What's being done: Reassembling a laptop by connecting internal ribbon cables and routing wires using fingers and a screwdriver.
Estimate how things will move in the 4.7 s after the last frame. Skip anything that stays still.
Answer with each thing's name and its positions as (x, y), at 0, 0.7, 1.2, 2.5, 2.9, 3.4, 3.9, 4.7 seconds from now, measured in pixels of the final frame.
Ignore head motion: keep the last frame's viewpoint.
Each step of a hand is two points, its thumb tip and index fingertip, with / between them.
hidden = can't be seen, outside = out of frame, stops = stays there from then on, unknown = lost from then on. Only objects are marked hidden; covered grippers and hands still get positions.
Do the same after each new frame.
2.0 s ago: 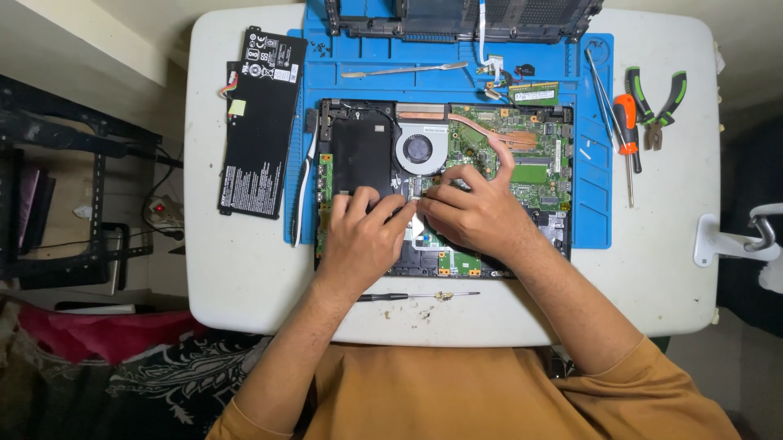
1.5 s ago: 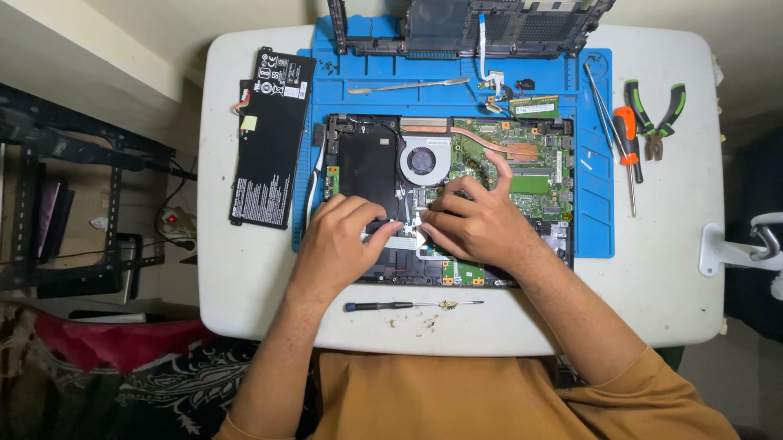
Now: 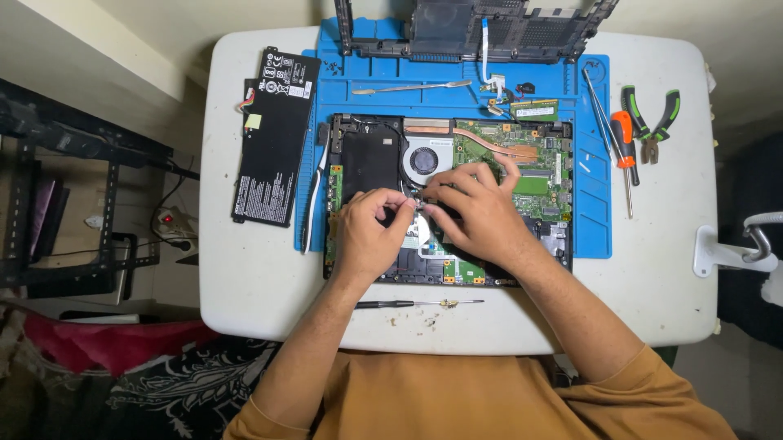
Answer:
left hand: (410, 205)/(406, 212) (415, 195)/(421, 189) (420, 200)/(427, 196) (421, 203)/(430, 199) (416, 206)/(429, 201) (414, 200)/(427, 199) (418, 199)/(429, 197) (437, 190)/(436, 191)
right hand: (426, 207)/(429, 198) (439, 199)/(440, 176) (438, 199)/(450, 173) (445, 203)/(441, 187) (446, 202)/(438, 191) (439, 203)/(444, 199) (439, 204)/(443, 199) (443, 204)/(447, 194)

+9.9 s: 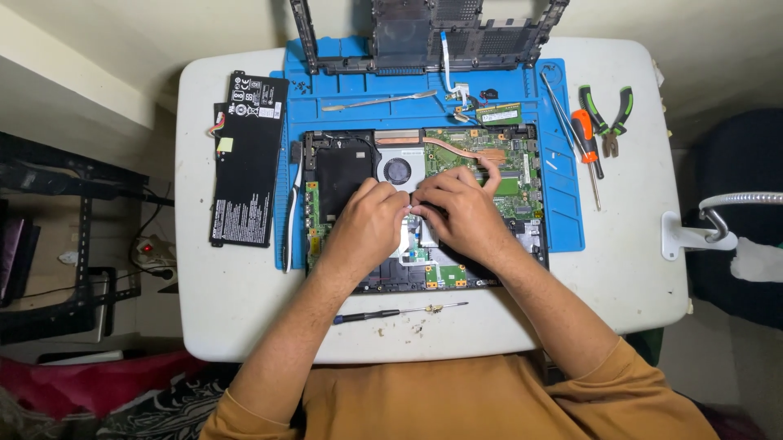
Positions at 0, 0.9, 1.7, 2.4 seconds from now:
small white-labelled wireless card: (461, 90) (461, 90) (503, 69) (400, 184)
left hand: (404, 207)/(408, 206) (394, 263)/(386, 251) (355, 270)/(351, 261) (376, 202)/(384, 185)
right hand: (415, 208)/(415, 202) (503, 85)/(480, 76) (508, 67)/(501, 66) (410, 182)/(401, 172)

